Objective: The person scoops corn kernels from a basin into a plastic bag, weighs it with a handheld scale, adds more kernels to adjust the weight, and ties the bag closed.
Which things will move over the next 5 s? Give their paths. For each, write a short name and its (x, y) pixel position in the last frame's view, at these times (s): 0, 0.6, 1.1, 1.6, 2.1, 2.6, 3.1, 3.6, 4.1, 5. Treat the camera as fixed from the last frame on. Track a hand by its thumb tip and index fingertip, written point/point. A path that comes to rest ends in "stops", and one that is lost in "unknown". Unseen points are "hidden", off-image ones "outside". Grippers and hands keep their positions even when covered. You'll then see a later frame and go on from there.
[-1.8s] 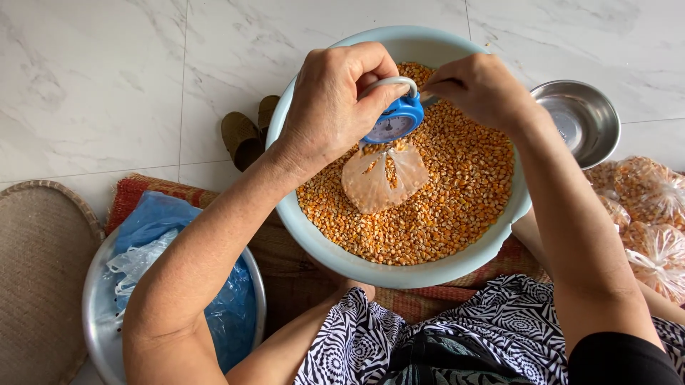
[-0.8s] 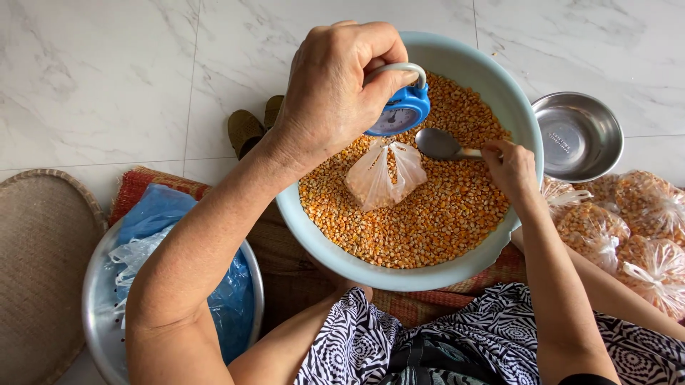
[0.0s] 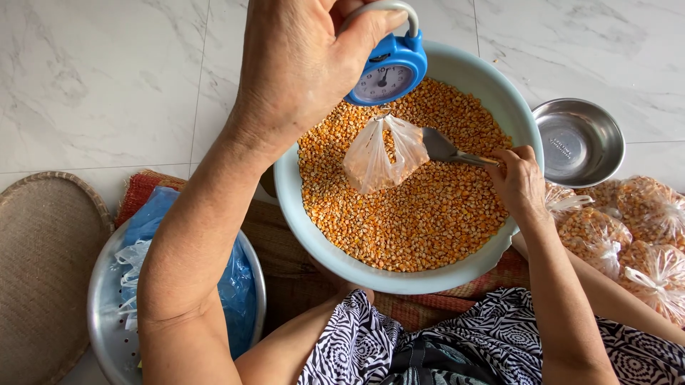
blue handheld dial scale: (385, 75) hidden hidden (411, 133) (401, 135) (421, 132) (445, 217) stops
clear plastic bag of corn: (384, 154) (383, 165) (388, 166) (394, 175) (394, 180) (394, 181) (395, 177) (384, 184) (383, 162) (376, 184)
left hand: (399, 7)/(367, 25) (399, 17)/(371, 30) (413, 40)/(403, 50) (429, 95)/(412, 92) (413, 148)/(412, 148) (400, 182)/(390, 162) (381, 150)/(383, 144) (368, 171)/(359, 170) (362, 162)/(377, 133) (374, 150)/(375, 155)
right hand: (488, 167)/(497, 152) (490, 168)/(497, 154) (474, 131)/(477, 116) (423, 109)/(430, 91) (433, 121)/(438, 113) (445, 118)/(449, 110) (464, 200)/(470, 194) (385, 169)/(390, 149) (421, 132)/(425, 135) (388, 157)/(385, 150)

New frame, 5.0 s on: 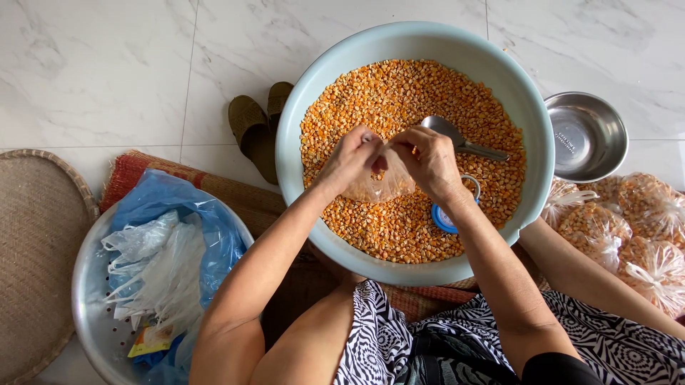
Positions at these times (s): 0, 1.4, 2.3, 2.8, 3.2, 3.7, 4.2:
left hand: (378, 140)/(379, 145) (364, 151)/(371, 151) (378, 162)/(376, 151) (375, 162)/(374, 163) (379, 156)/(380, 153) (386, 165)/(382, 166) (383, 166)/(377, 173)
right hand: (394, 148)/(392, 140) (419, 152)/(419, 151) (383, 159)/(386, 156) (385, 154)/(386, 155) (387, 163)/(384, 161) (393, 158)/(389, 167) (395, 162)/(394, 165)

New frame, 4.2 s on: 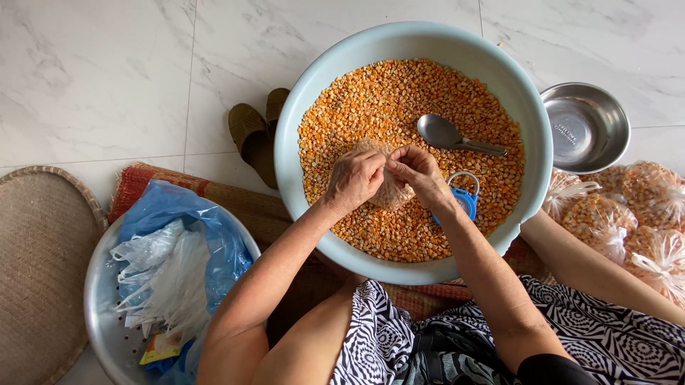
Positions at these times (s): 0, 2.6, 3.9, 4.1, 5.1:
clear plastic bag: (144, 248) (144, 248) (144, 248) (138, 236) (382, 187)
right hand: (391, 161)/(390, 164) outside (268, 300)/(273, 304) (281, 324)/(289, 314) (396, 179)/(396, 169)

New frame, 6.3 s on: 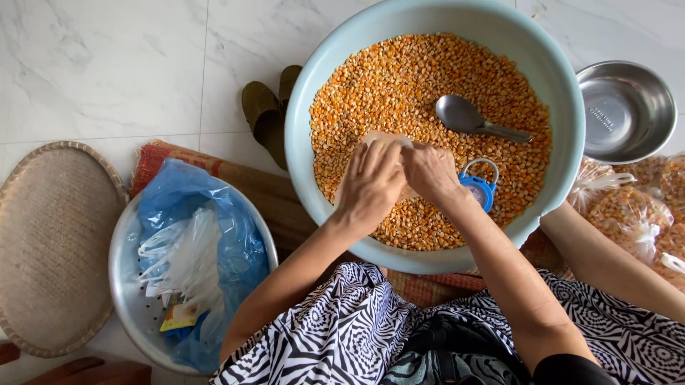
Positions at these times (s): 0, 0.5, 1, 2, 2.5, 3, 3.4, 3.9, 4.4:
metal serving spoon: (471, 119) (471, 119) (468, 117) (439, 104) (437, 133) (423, 116) (406, 162) (438, 160) (431, 141)
clear plastic bag: (385, 166) (381, 174) (392, 178) (389, 175) (391, 177) (389, 177) (386, 180) (390, 175) (392, 173)
left hand: (400, 176)/(393, 172) (344, 187)/(345, 178) (358, 184)/(356, 169) (354, 188)/(357, 182) (359, 188)/(362, 172) (361, 193)/(361, 164) (360, 192)/(351, 153) stops
right hand: (413, 153)/(406, 151) (414, 179)/(421, 157) (474, 131)/(478, 119) (469, 117)/(464, 106) (450, 127)/(439, 128) (463, 111)/(446, 109) (432, 148)/(420, 152) (446, 157)/(447, 157) (476, 148)/(466, 139)

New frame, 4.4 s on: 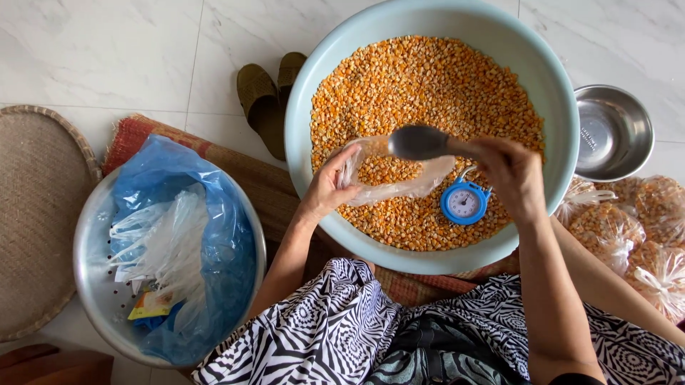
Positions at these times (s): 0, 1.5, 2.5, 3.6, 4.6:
metal serving spoon: (433, 143) (391, 106) (409, 167) (492, 79) (386, 98)
right hand: (483, 154)/(473, 144) (421, 97)/(406, 95) (439, 156)/(425, 158) (526, 92)/(513, 84) (411, 92)/(397, 89)

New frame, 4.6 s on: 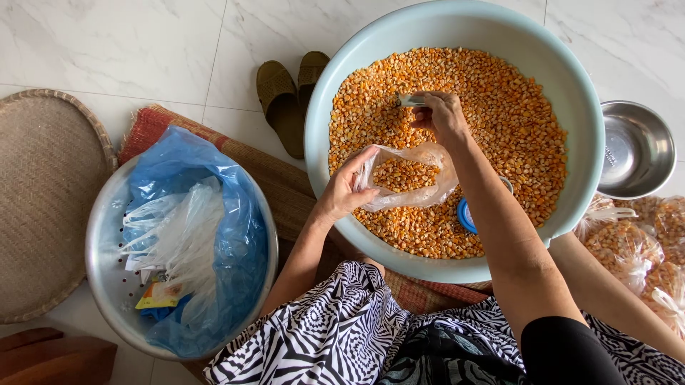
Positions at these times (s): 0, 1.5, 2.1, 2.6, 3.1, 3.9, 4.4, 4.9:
metal serving spoon: (402, 101) (437, 168) (469, 143) (502, 73) (407, 79) (410, 112) (432, 153) (432, 169)
right hand: (428, 96)/(414, 92) (472, 168)/(459, 164) (524, 164)/(510, 153) (535, 82)/(525, 72) (447, 81)/(432, 74) (444, 105)/(427, 102) (486, 138)/(464, 140) (467, 164)/(453, 163)

